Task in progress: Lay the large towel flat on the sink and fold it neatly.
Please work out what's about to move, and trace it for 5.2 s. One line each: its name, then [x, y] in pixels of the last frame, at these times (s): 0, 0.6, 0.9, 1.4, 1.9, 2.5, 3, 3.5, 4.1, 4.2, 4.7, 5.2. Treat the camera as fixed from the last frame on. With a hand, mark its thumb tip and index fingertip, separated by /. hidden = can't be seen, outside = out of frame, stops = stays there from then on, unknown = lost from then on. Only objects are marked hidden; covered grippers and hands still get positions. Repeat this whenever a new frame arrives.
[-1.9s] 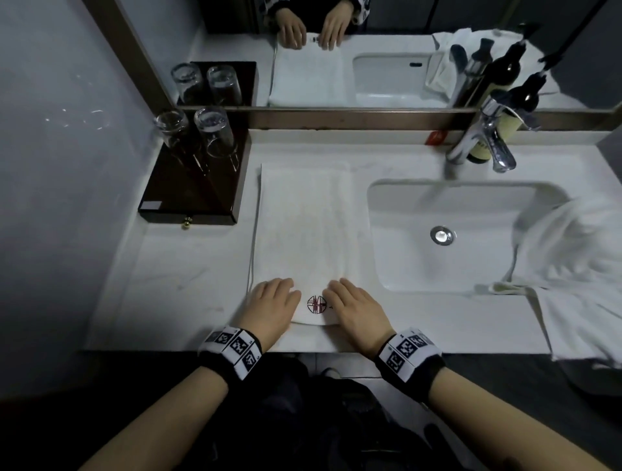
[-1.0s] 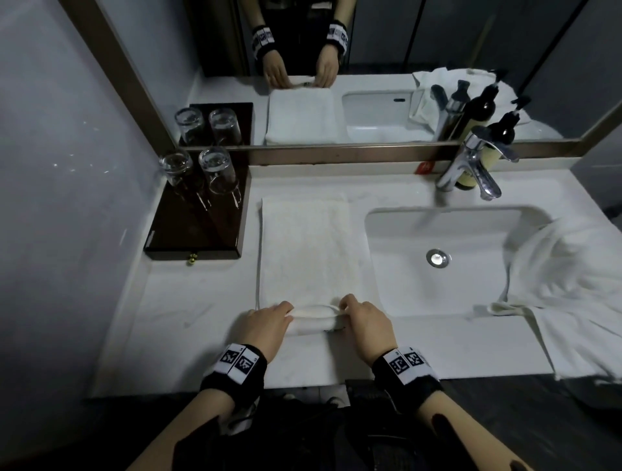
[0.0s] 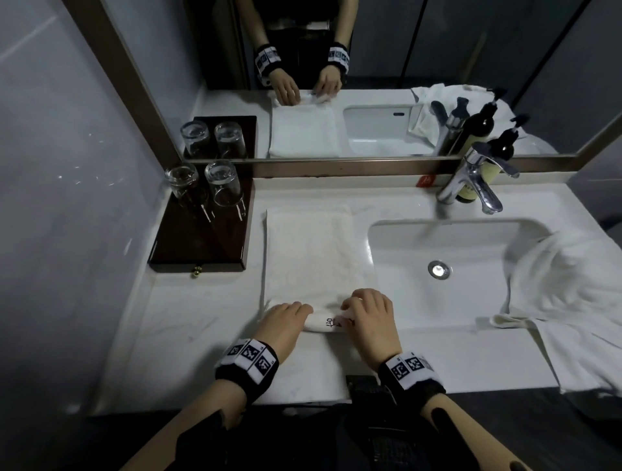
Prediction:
left hand: [288, 323]/[312, 305] [298, 321]/[307, 307] [297, 345]/[306, 330] [295, 308]/[315, 292] [296, 334]/[314, 308] [295, 313]/[318, 289] [297, 320]/[316, 301] [295, 314]/[302, 294] [294, 310]/[297, 276] [291, 313]/[290, 280] [295, 312]/[274, 289] [289, 310]/[294, 268]
right hand: [346, 317]/[348, 309] [348, 312]/[339, 300] [333, 309]/[336, 300] [346, 341]/[332, 317] [340, 305]/[331, 291] [341, 322]/[331, 306] [336, 299]/[326, 286] [344, 325]/[334, 291] [341, 291]/[323, 272] [342, 292]/[323, 272] [338, 292]/[321, 273] [333, 294]/[321, 275]

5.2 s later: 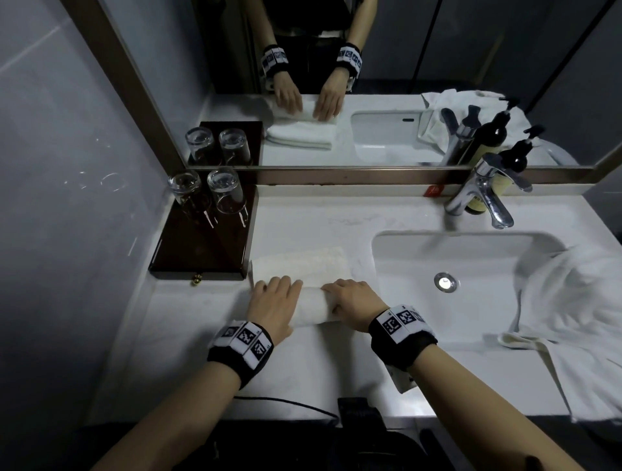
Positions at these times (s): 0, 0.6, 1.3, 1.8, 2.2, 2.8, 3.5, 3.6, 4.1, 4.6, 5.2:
large white towel: [304, 290] [303, 297] [308, 293] [309, 290] [307, 291] [311, 280] [309, 229] [309, 224] [306, 217] [304, 215] [301, 212]
left hand: [288, 322]/[295, 279] [295, 323]/[296, 293] [289, 296]/[293, 279] [282, 315]/[295, 283] [296, 297]/[301, 268] [282, 285]/[302, 256] [285, 210]/[297, 199] [283, 205]/[295, 193] [287, 188]/[295, 190] [287, 194]/[296, 183] [282, 210]/[283, 209]
right hand: [334, 307]/[322, 287] [339, 323]/[327, 302] [338, 328]/[326, 290] [328, 294]/[323, 275] [330, 306]/[316, 270] [335, 282]/[318, 254] [326, 215]/[317, 195] [324, 210]/[315, 190] [321, 194]/[314, 187] [327, 198]/[313, 182] [333, 225]/[324, 216]

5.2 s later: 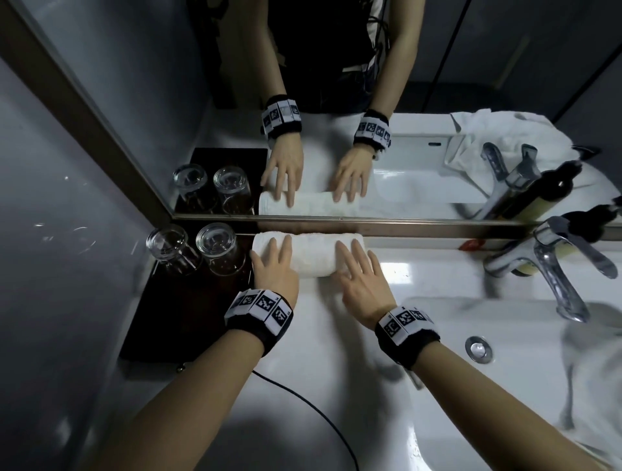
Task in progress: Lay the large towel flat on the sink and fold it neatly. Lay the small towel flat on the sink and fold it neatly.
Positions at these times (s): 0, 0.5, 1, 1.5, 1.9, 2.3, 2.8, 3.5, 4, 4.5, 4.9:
large white towel: [309, 254] [310, 253] [304, 241] stops
small white towel: [598, 388] [598, 388] [598, 388] [598, 388] [598, 388] [598, 388] outside [603, 407] [448, 339] [324, 362] [321, 384]
left hand: [288, 275]/[290, 270] [292, 282]/[293, 273] [343, 376]/[349, 375] [461, 455]/[469, 461] outside outside outside outside [548, 408]/[590, 393] [288, 407]/[282, 394] [274, 455]/[270, 452]
right hand: [351, 294]/[340, 280] [354, 294]/[342, 280] [398, 392]/[390, 376] outside outside outside outside outside [600, 442]/[596, 422] [457, 430]/[430, 427] outside/[352, 458]

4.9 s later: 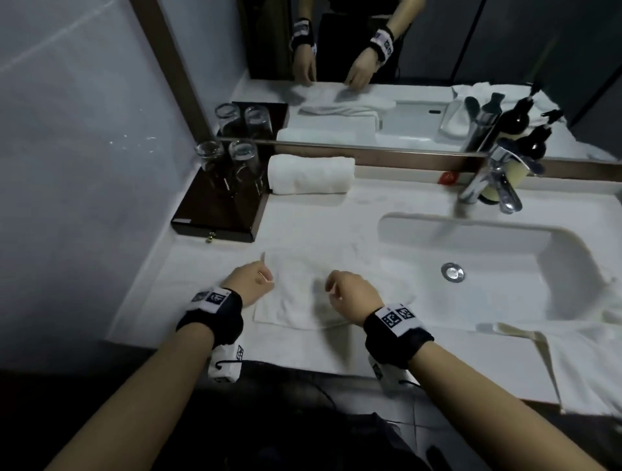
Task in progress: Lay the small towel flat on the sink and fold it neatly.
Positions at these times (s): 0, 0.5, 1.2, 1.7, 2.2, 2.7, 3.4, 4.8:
small white towel: [316, 285] [330, 283] [327, 258] [327, 200] [314, 265] [316, 273] [324, 246] [315, 282]
left hand: [271, 284]/[269, 280] [279, 294]/[283, 294] [264, 225]/[269, 224] [260, 197]/[268, 190] [253, 308]/[262, 308] [248, 292]/[249, 291] [265, 197]/[265, 198] [277, 277]/[263, 266]
right hand: [332, 295]/[326, 288] [339, 314]/[346, 297] [395, 243]/[382, 236] [394, 220]/[377, 203] [366, 305]/[370, 292] [388, 294]/[393, 302] [399, 232]/[399, 242] [369, 248]/[366, 245]

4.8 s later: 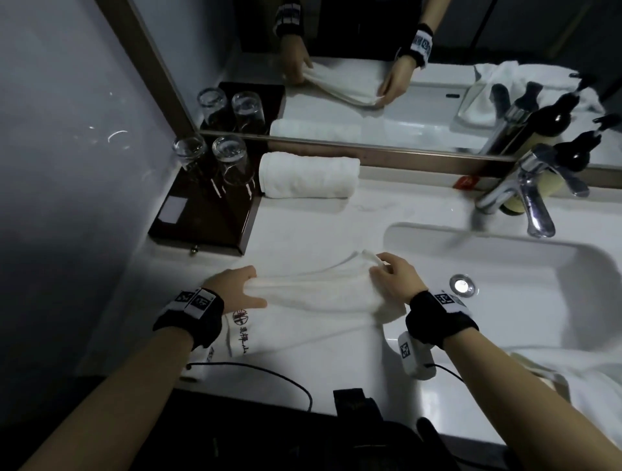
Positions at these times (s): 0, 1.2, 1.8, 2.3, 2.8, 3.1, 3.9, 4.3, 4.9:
small white towel: [311, 301] [299, 309] [303, 304] [298, 251] [298, 302] [297, 302] [296, 313] [298, 309] [301, 307]
left hand: [268, 302]/[253, 289] [231, 301]/[228, 304] [233, 294]/[225, 297] [219, 235]/[215, 237] [212, 285]/[203, 263] [222, 311]/[206, 327] [261, 326]/[269, 294] [277, 341]/[273, 284] [279, 331]/[279, 283]
right hand: [373, 269]/[369, 264] [352, 261]/[353, 259] [368, 251]/[372, 260] [389, 232]/[388, 240] [383, 290]/[389, 278] [375, 320]/[384, 324] [320, 339]/[309, 308] [323, 322]/[330, 292] [362, 325]/[390, 313]

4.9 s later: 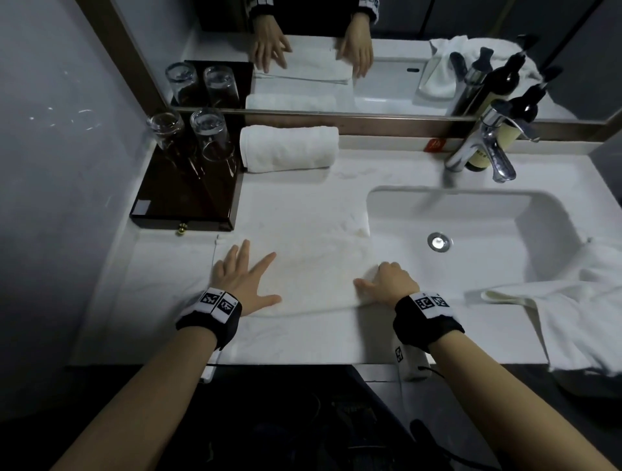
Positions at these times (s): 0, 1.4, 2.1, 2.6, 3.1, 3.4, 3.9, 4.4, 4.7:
small white towel: [296, 273] [302, 261] [305, 251] [299, 253] [301, 251] [304, 253] [305, 262] [307, 259] [308, 254]
left hand: [279, 297]/[272, 252] [289, 224]/[293, 209] [293, 232]/[298, 201] [269, 283]/[254, 279] [263, 283]/[251, 290] [263, 292]/[253, 293] [290, 339]/[287, 313] [280, 317]/[283, 314] [291, 330]/[287, 303]
right hand: [356, 280]/[380, 268] [327, 232]/[317, 197] [317, 233]/[314, 203] [289, 321]/[307, 287] [316, 325]/[306, 302] [334, 313]/[328, 300] [349, 335]/[334, 321] [344, 305]/[345, 305] [346, 296]/[348, 302]

